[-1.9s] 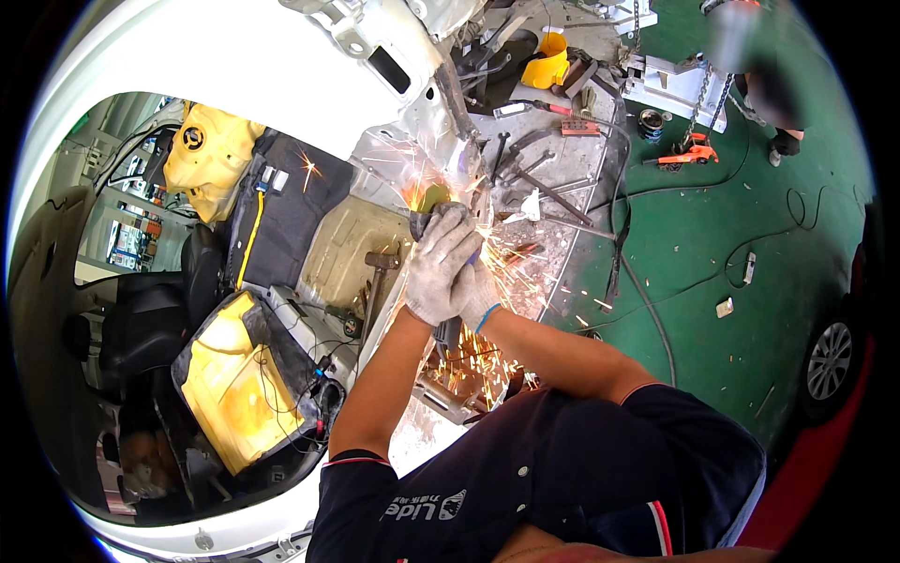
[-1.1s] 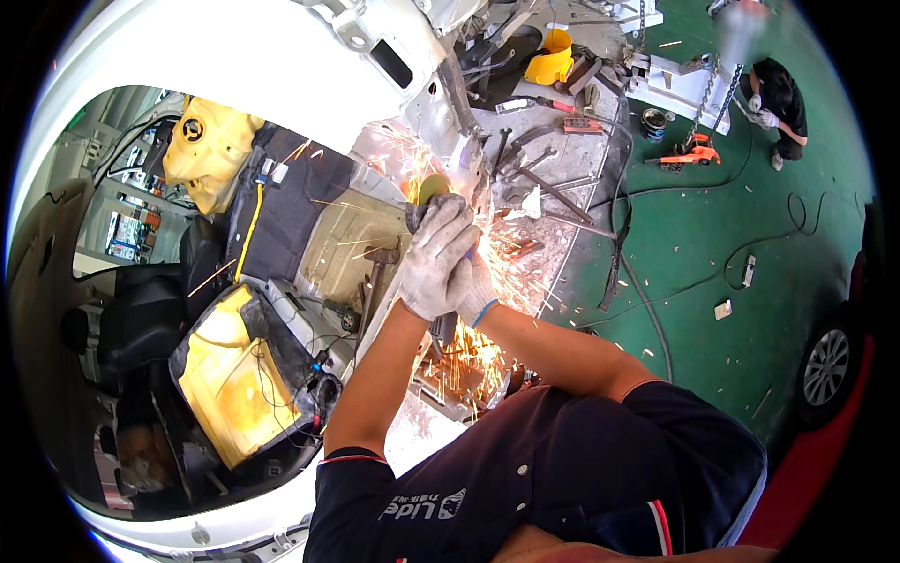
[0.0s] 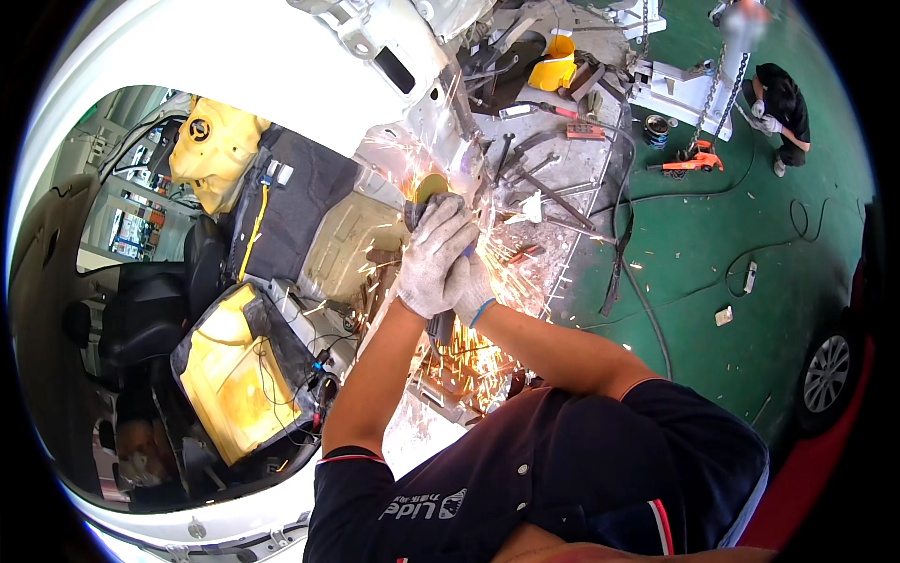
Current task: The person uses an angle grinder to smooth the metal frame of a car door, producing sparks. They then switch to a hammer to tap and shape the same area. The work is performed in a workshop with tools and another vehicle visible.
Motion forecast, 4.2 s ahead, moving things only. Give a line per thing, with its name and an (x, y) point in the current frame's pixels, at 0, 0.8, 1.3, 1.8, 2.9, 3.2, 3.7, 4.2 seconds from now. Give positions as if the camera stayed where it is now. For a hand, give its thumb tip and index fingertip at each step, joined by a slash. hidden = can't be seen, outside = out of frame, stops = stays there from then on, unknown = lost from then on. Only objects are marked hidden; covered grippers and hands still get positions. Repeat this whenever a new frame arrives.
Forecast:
angle grinder: (440, 249) (439, 249) (455, 269) (452, 259) (441, 243) (440, 242) (438, 241) (434, 235)
left hand: (463, 256)/(474, 226) (461, 255)/(476, 221) (474, 269)/(481, 239) (469, 258)/(479, 228) (460, 245)/(473, 216) (459, 243)/(472, 213) (456, 240)/(468, 211) (453, 237)/(464, 204)
right hand: (447, 251)/(440, 231) (434, 268)/(432, 251) (457, 281)/(451, 264) (453, 268)/(447, 252) (449, 247)/(441, 228) (439, 249)/(439, 229) (437, 245)/(433, 227) (430, 242)/(428, 220)

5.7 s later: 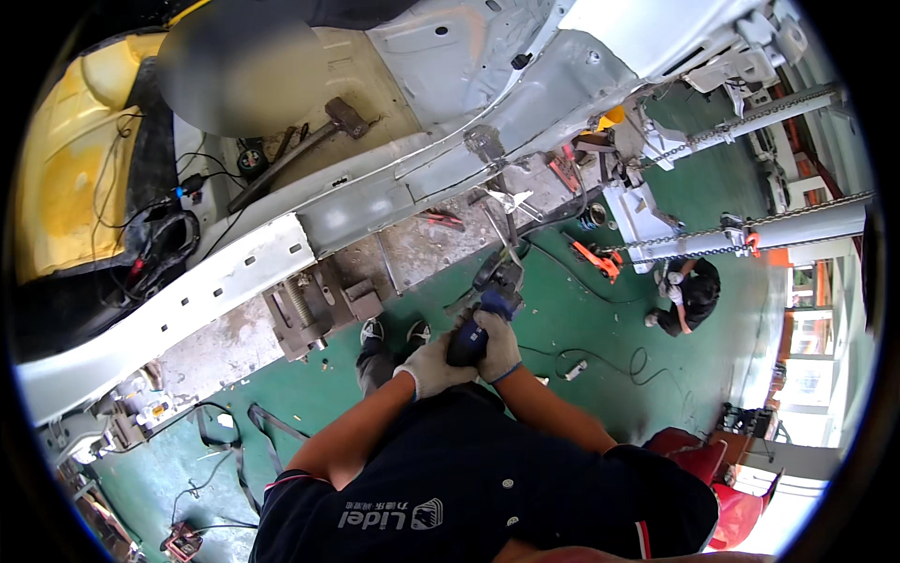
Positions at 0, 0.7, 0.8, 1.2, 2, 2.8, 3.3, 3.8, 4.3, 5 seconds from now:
angle grinder: (487, 308) (476, 311) (466, 311) (409, 365) (495, 311) (492, 183) (487, 156) (498, 156) (496, 154) (480, 154)
left hand: (477, 373)/(454, 338) (464, 367)/(453, 354) (460, 369)/(445, 355) (428, 410)/(403, 400) (508, 362)/(466, 337) (518, 246)/(566, 203) (521, 210)/(565, 171) (526, 207)/(577, 173) (529, 202)/(584, 173) (527, 199)/(579, 172)
right hand: (480, 314)/(471, 308) (473, 325)/(460, 328) (473, 328)/(458, 333) (520, 356)/(518, 361) (502, 350)/(493, 341) (473, 182)/(477, 158) (488, 156)/(489, 128) (488, 155)/(491, 130) (480, 153)/(486, 130) (439, 159)/(451, 135)

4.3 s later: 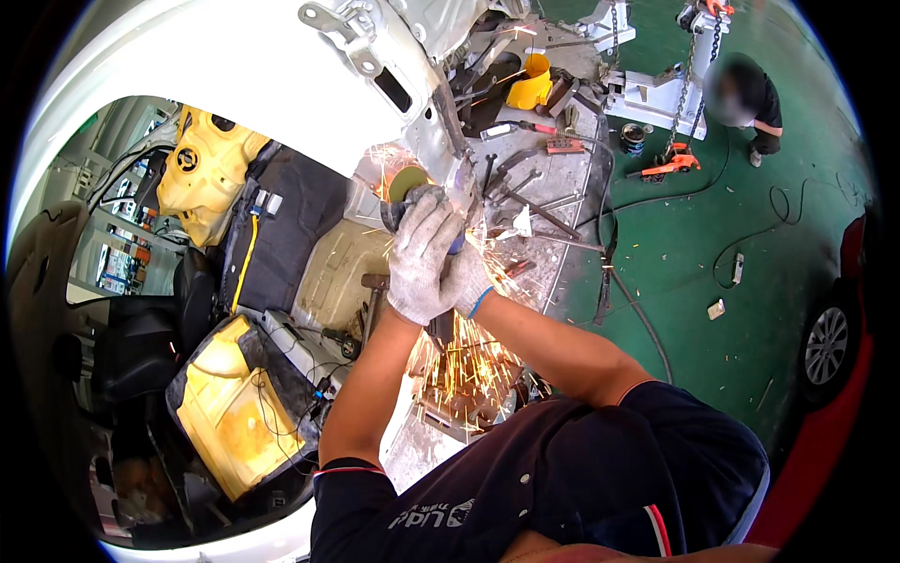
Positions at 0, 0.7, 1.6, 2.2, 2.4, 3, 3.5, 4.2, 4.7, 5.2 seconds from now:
angle grinder: (429, 248) (425, 255) (439, 258) (439, 261) (439, 257) (456, 294) (470, 327) (453, 314) (449, 294) (472, 311)
left hand: (458, 260)/(459, 213) (456, 260)/(458, 215) (468, 259)/(468, 217) (467, 259)/(468, 221) (466, 261)/(469, 221) (489, 289)/(483, 258) (489, 358)/(453, 334) (479, 361)/(428, 337) (464, 335)/(429, 308) (506, 337)/(478, 308)
right hand: (436, 246)/(428, 227) (423, 270)/(419, 249) (438, 264)/(432, 251) (440, 259)/(433, 247) (438, 259)/(432, 246) (447, 299)/(439, 285) (469, 332)/(462, 331) (441, 322)/(442, 323) (440, 315)/(438, 309) (463, 333)/(453, 331)

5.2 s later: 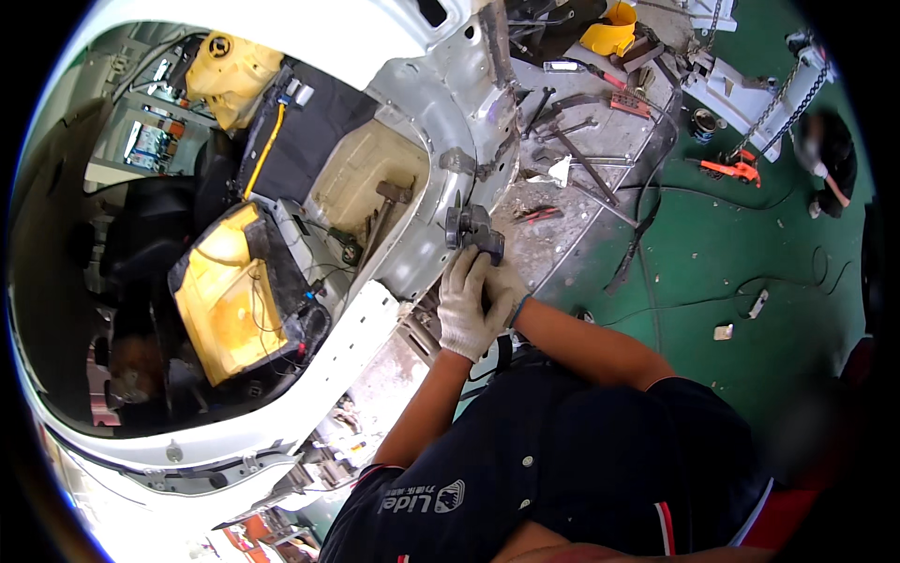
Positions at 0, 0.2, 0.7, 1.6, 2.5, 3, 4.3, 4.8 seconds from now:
angle grinder: (478, 253) (484, 271) (479, 280) (443, 242) (445, 230) (446, 233) (641, 301) (469, 254)
left hand: (504, 293)/(483, 255) (505, 313)/(475, 278) (498, 324)/(465, 289) (482, 257)/(483, 215) (472, 243)/(485, 206) (476, 240)/(486, 203) (456, 300)/(454, 285) (507, 287)/(513, 244)
right hand: (464, 272)/(455, 266) (478, 284)/(470, 279) (479, 306)/(468, 294) (433, 247)/(424, 236) (434, 228)/(427, 219) (447, 224)/(438, 214) (642, 285)/(639, 285) (454, 265)/(455, 248)

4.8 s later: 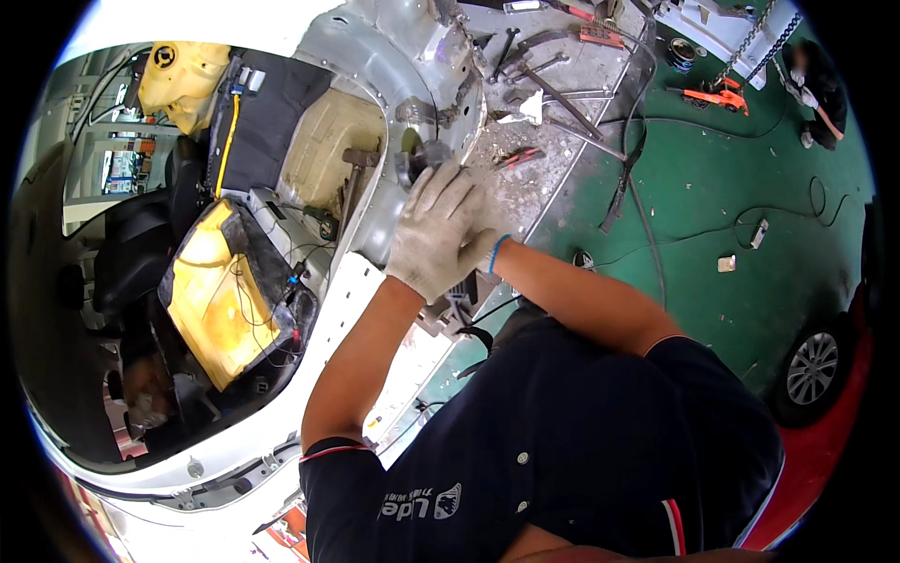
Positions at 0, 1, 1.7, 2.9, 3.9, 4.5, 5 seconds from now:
angle grinder: (442, 210) (417, 200) (416, 189) (418, 176) stops
left hand: (486, 239)/(484, 191) (453, 214)/(457, 172) (452, 199)/(454, 158) (451, 188)/(456, 147) (457, 187)/(455, 156) (455, 187)/(458, 156) (461, 179)/(462, 145)
right hand: (431, 224)/(429, 205) (407, 206)/(397, 192) (402, 196)/(388, 187) (416, 174)/(401, 164) (415, 193)/(403, 180) (420, 193)/(410, 176) (416, 188)/(408, 174)

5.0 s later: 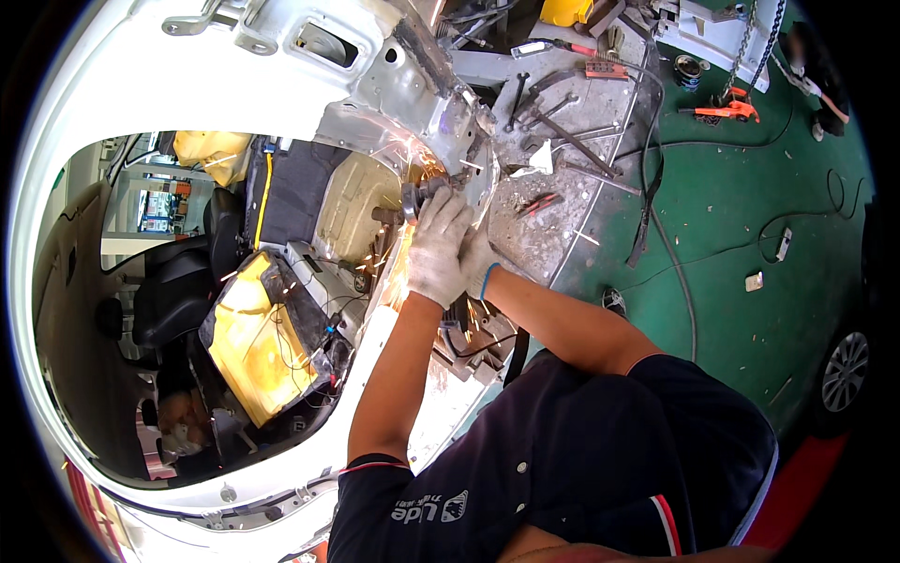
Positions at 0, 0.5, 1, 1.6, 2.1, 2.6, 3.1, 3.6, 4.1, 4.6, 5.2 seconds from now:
left hand: (473, 238)/(471, 208) (470, 228)/(464, 199) (472, 224)/(464, 192) (485, 229)/(465, 198) (482, 224)/(461, 193) (476, 222)/(461, 191) (491, 248)/(472, 218) (451, 247)/(428, 197) (456, 239)/(455, 187) (463, 241)/(463, 188) (460, 234)/(456, 189)
right hand: (439, 245)/(431, 232) (451, 217)/(435, 211) (449, 217)/(433, 204) (460, 225)/(436, 222) (451, 221)/(430, 220) (445, 223)/(429, 222) (443, 242)/(432, 243) (448, 231)/(440, 223) (443, 220)/(441, 207) (447, 237)/(440, 226) (450, 215)/(438, 207)

